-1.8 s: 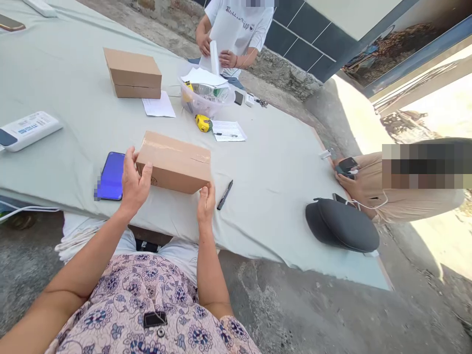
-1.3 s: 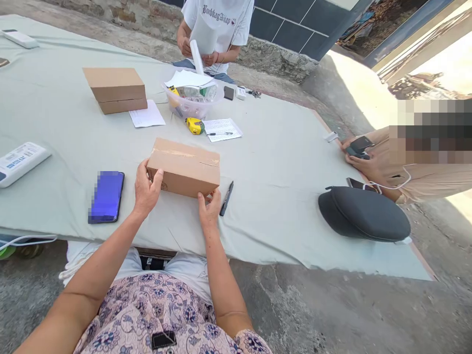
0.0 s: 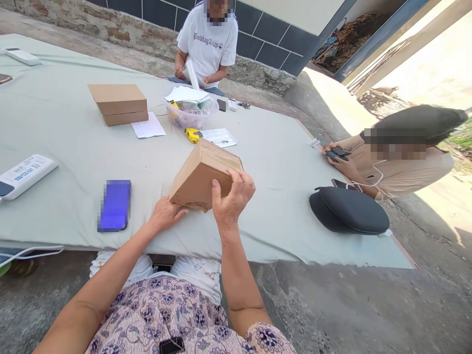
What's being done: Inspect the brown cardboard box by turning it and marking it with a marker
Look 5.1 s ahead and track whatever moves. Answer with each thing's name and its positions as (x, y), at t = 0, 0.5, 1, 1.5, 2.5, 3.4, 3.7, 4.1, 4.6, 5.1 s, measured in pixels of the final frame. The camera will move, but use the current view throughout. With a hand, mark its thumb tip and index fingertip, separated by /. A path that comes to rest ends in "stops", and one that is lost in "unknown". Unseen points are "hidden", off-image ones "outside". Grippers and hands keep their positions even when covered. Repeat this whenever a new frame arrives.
taped brown cardboard box with black scribbles: (204, 177) (198, 177) (203, 174) (201, 175) (198, 173) (184, 173) (200, 177) (201, 185) stops
left hand: (186, 210)/(186, 204) (161, 187)/(162, 178) (201, 181)/(198, 171) (197, 182)/(194, 172) (191, 178)/(190, 170) (165, 179)/(169, 170) (164, 183)/(169, 178) (159, 192)/(163, 192) (185, 186)/(181, 172) (189, 192)/(179, 174)
right hand: (218, 180)/(228, 170) (198, 192)/(207, 180) (200, 188)/(206, 180) (213, 185)/(207, 179) (220, 189)/(221, 173) (207, 199)/(205, 190) (229, 200)/(227, 193) (220, 200)/(221, 193) (223, 198)/(219, 191) (223, 203)/(227, 190)

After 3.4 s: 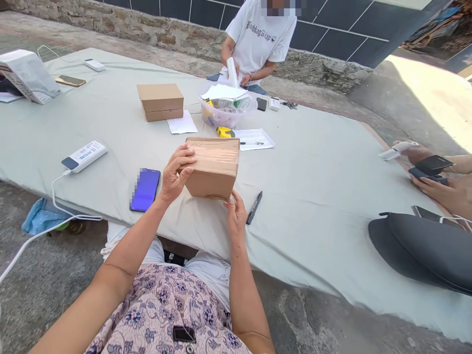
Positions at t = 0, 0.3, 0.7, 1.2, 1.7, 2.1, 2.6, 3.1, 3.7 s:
taped brown cardboard box with black scribbles: (212, 168) (227, 175) (226, 183) (229, 181) (229, 183) (231, 184) (230, 185) (224, 178) (220, 170)
left hand: (193, 170)/(197, 162) (191, 175)/(197, 171) (185, 184)/(189, 184) (211, 181)/(209, 167) (214, 187)/(207, 169) (212, 189)/(208, 171) (192, 183)/(195, 174) (184, 179)/(184, 164) (197, 167)/(200, 156)
right hand: (231, 198)/(231, 189) (256, 203)/(256, 196) (246, 201)/(248, 194) (249, 200)/(247, 192) (249, 205)/(256, 193) (237, 212)/(245, 204) (253, 215)/(265, 204) (248, 207)/(252, 193) (230, 200)/(241, 184)

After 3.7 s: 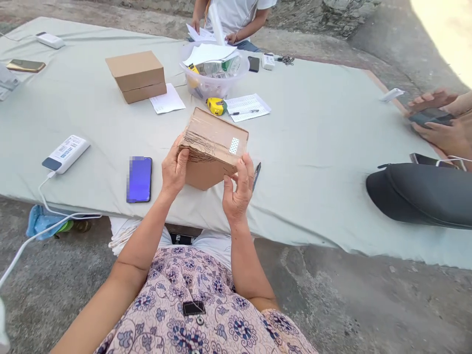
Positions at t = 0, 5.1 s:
taped brown cardboard box with black scribbles: (212, 148) (199, 144)
left hand: (186, 149)/(188, 137) (127, 253)/(120, 263)
right hand: (226, 178)/(236, 159) (217, 187)/(215, 177)

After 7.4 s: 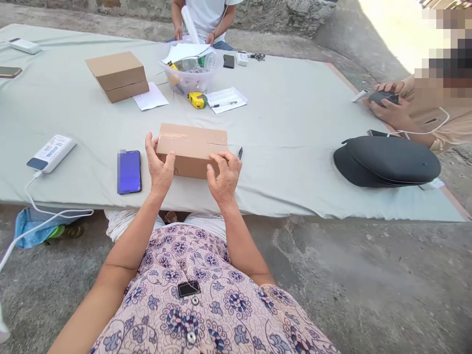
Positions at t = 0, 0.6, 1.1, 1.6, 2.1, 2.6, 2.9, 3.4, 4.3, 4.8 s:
taped brown cardboard box with black scribbles: (192, 150) (201, 154) (202, 155) (201, 155) (212, 151) (198, 153) stops
left hand: (174, 150)/(151, 132) (192, 158)/(165, 137) (188, 159)/(167, 139) (183, 160)/(176, 148) (174, 163)/(177, 159) (174, 167)/(162, 145) (202, 172)/(181, 153) (200, 170)/(179, 153) (191, 166)/(177, 149) (184, 160)/(168, 139)
right hand: (211, 165)/(210, 156) (210, 162)/(218, 159) (234, 169)/(234, 161) (226, 180)/(222, 177) (247, 173)/(245, 165) (222, 174)/(213, 167) (212, 175)/(211, 170) (222, 174)/(222, 170) (226, 172)/(227, 138) (220, 161)/(218, 148)

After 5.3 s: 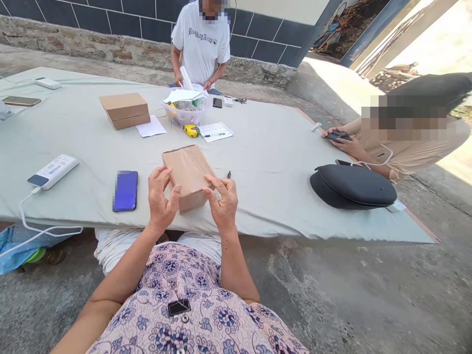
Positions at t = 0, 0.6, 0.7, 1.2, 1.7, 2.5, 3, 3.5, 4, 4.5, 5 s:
taped brown cardboard box with black scribbles: (189, 177) (187, 177) (185, 176) (177, 175) (189, 177) (189, 180) (192, 176) (194, 181) stops
left hand: (179, 186)/(174, 170) (174, 181)/(175, 169) (170, 180)/(172, 170) (151, 178)/(156, 168) (155, 180)/(160, 177) (168, 183)/(160, 183) (170, 192)/(160, 176) (165, 183)/(162, 186) (166, 181)/(162, 181) (186, 190)/(160, 172) (183, 191)/(163, 173)
right hand: (205, 187)/(204, 176) (208, 189)/(203, 178) (204, 189)/(202, 178) (199, 193)/(200, 186) (215, 189)/(216, 183) (210, 192)/(214, 183) (213, 191)/(226, 178) (221, 188)/(220, 187) (220, 186)/(219, 188) (199, 190)/(224, 175) (205, 190)/(226, 175)

